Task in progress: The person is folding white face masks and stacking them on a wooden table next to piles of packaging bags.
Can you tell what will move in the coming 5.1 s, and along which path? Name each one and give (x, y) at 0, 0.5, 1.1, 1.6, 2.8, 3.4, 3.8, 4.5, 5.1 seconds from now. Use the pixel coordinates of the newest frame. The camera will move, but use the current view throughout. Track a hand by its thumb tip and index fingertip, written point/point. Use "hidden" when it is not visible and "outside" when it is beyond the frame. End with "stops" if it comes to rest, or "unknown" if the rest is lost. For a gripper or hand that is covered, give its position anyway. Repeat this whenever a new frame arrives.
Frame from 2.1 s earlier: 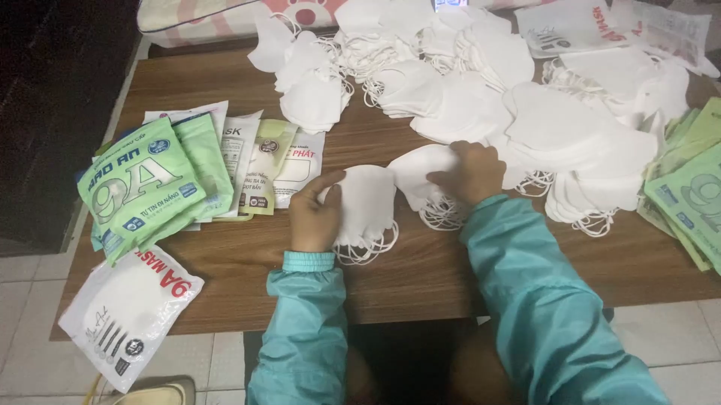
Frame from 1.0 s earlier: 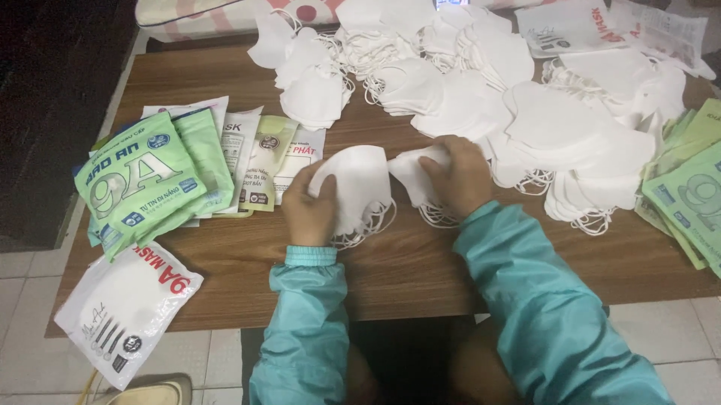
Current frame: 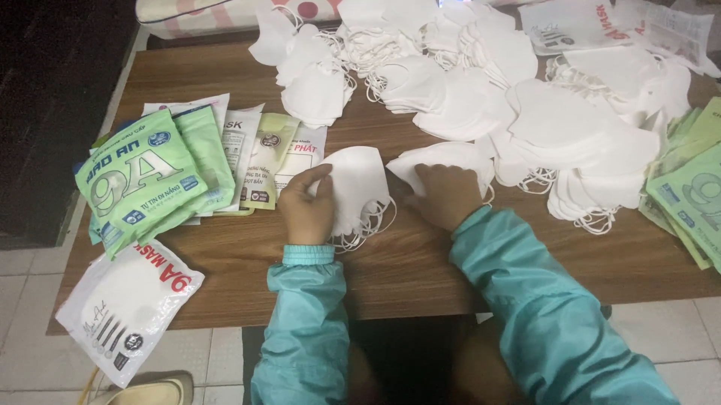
stack of white face masks: (358, 191) (361, 193) (359, 193) (364, 194) (374, 201) (382, 199) (367, 201) (382, 197) (384, 199)
white face mask: (434, 163) (426, 139) (359, 182) (364, 183) hidden hidden hidden hidden hidden
white face mask: hidden hidden hidden (428, 167) (374, 184) (383, 190) (398, 166) (385, 188) (386, 188)
left hand: (326, 181)/(330, 169) (332, 180)/(334, 170) (326, 177)/(329, 168) (331, 176)/(338, 164) (343, 168)/(346, 167) (350, 184)/(353, 169) (335, 172)/(338, 167) (342, 174)/(349, 166) (345, 173)/(352, 166)
right hand: (406, 198)/(418, 170) (433, 145)/(432, 145) (386, 182)/(393, 168) (446, 173)/(441, 164) (388, 183)/(404, 147) (388, 188)/(394, 149) (429, 144)/(431, 138) (404, 166)/(410, 154) (408, 156)/(411, 152)

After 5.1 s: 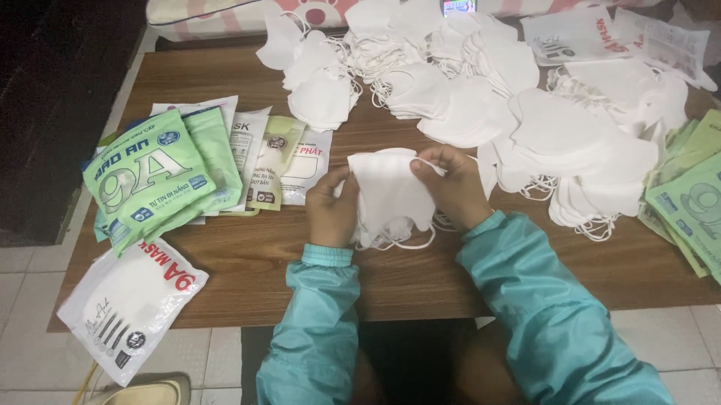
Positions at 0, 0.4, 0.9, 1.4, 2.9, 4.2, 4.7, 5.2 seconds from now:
stack of white face masks: (389, 202) (391, 204) (394, 212) (385, 182) (375, 188) (376, 190) (365, 184) (370, 195)
white face mask: (391, 191) (396, 182) (396, 207) hidden hidden hidden hidden hidden
left hand: (351, 176)/(358, 169) (353, 168)/(363, 170) (385, 179)/(378, 179) (365, 168)/(322, 134) (367, 164)/(365, 171) (355, 172)/(351, 177) (340, 176)/(330, 168) (315, 154)/(339, 165)
right hand: (413, 161)/(416, 157) (416, 163)/(420, 156) (402, 183)/(398, 175) (376, 178)/(397, 153) (405, 179)/(403, 177) (398, 182)/(399, 180) (411, 186)/(398, 144) (387, 209)/(384, 177)

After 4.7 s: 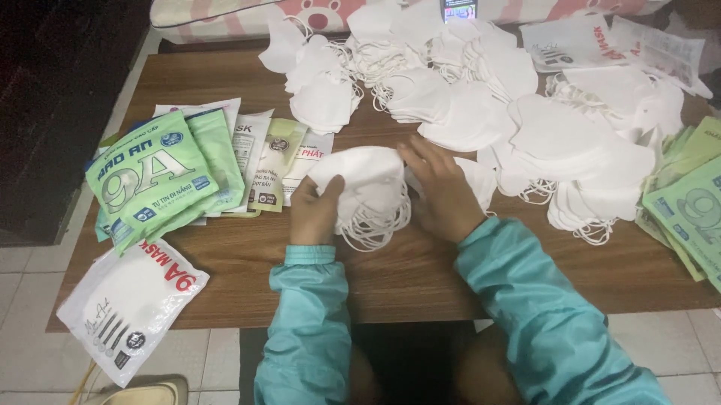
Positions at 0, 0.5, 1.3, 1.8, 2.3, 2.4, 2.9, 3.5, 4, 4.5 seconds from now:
stack of white face masks: (366, 186) (371, 197) (375, 190) (396, 212) (402, 208) (395, 201) (376, 196) stops
left hand: (342, 177)/(332, 170) (318, 156)/(340, 167) (334, 155)/(336, 158) (374, 174)/(353, 153) (385, 169)/(377, 176) (374, 159)/(367, 172) (355, 158)/(373, 153) (347, 159)/(371, 155) stops
right hand: (412, 188)/(400, 146) (388, 211)/(385, 179) (384, 208)/(394, 179) (393, 190)/(398, 160) (410, 162)/(412, 146) (426, 143)/(404, 141) (404, 178)/(397, 154) (400, 182)/(385, 176) (402, 184)/(388, 158) (400, 184)/(385, 173)

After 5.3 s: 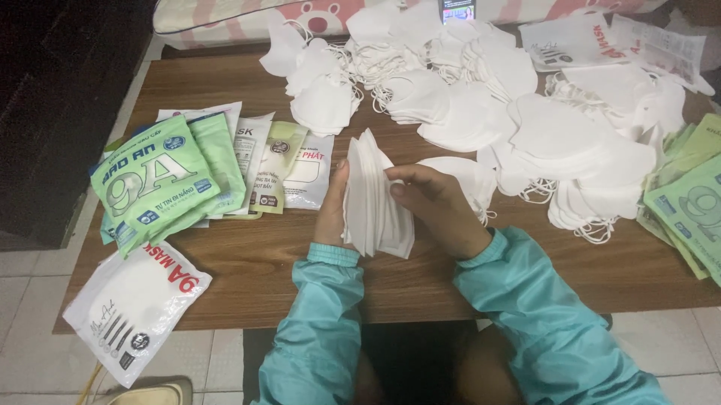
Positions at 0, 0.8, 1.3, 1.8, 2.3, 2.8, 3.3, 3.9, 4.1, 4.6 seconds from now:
stack of white face masks: (376, 197) (375, 196) (378, 196) (380, 197) (381, 197) (381, 198) (380, 198) (380, 198) (379, 198) (395, 160)
left hand: (352, 159)/(371, 154) (349, 156)/(369, 151) (350, 154)/(371, 155) (345, 156)/(366, 158) (349, 163)/(367, 165) (350, 163)/(366, 168) (352, 160)/(371, 162) (348, 159)/(362, 165) (350, 161)/(355, 169) (294, 151)/(314, 168)
right hand: (395, 187)/(382, 173) (390, 194)/(379, 169) (397, 182)/(379, 172) (405, 178)/(386, 160) (400, 181)/(390, 145) (400, 184)/(384, 167) (400, 189)/(383, 168) (398, 183)/(382, 161) (403, 177)/(389, 151) (415, 162)/(437, 126)

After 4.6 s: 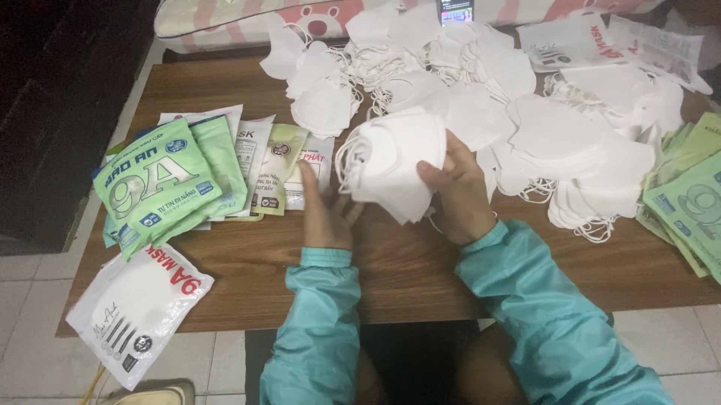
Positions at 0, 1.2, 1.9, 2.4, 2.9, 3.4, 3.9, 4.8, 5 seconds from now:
stack of white face masks: (393, 161) (386, 197) (337, 167) (326, 162) (287, 155) (379, 172) (429, 226) (444, 203) (441, 201)
green Bao An packaging bag: (695, 207) (695, 207) outside outside (469, 168) (311, 186) (354, 178) (367, 233) (358, 266)
left hand: (293, 152)/(313, 170) (375, 214)/(374, 190) (352, 190)/(345, 178) (340, 185)/(334, 170) (311, 171)/(314, 173) (400, 197)/(370, 183) (376, 218)/(374, 181) (318, 210)/(326, 199) (322, 212)/(321, 192)
right hand: (412, 163)/(434, 127) (388, 209)/(393, 183) (678, 237)/(720, 220) (713, 259)/outside (473, 202)/(474, 193) (371, 189)/(385, 161) (426, 219)/(459, 192) (428, 199)/(437, 184) (430, 193)/(446, 178)

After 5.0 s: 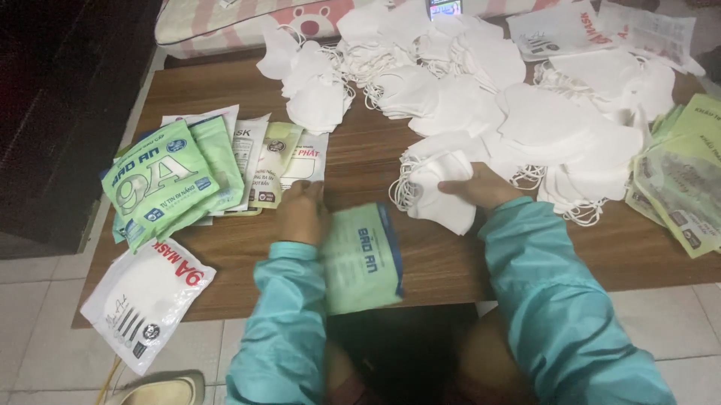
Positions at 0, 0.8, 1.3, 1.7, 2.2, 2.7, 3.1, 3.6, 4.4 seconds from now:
stack of white face masks: (437, 191) (439, 199) (400, 210) (402, 213) hidden hidden hidden hidden hidden
green Bao An packaging bag: (358, 258) (337, 253) (343, 223) (351, 218) (384, 201) (393, 210) (274, 147) (304, 157) (304, 157)
left hand: (322, 206)/(321, 187) (381, 237)/(371, 225) (355, 199)/(356, 197) (390, 211)/(388, 218) (446, 249)/(442, 237) (374, 203)/(361, 187) (281, 152)/(259, 160) (288, 169)/(228, 158) (350, 170)/(349, 163)
right hand: (426, 184)/(442, 169) (431, 188)/(441, 168) (404, 201)/(406, 185) (392, 205)/(394, 193) (409, 209)/(412, 198) (421, 165)/(422, 157) (427, 157)/(425, 153) (441, 173)/(446, 155) (439, 179)/(441, 164)

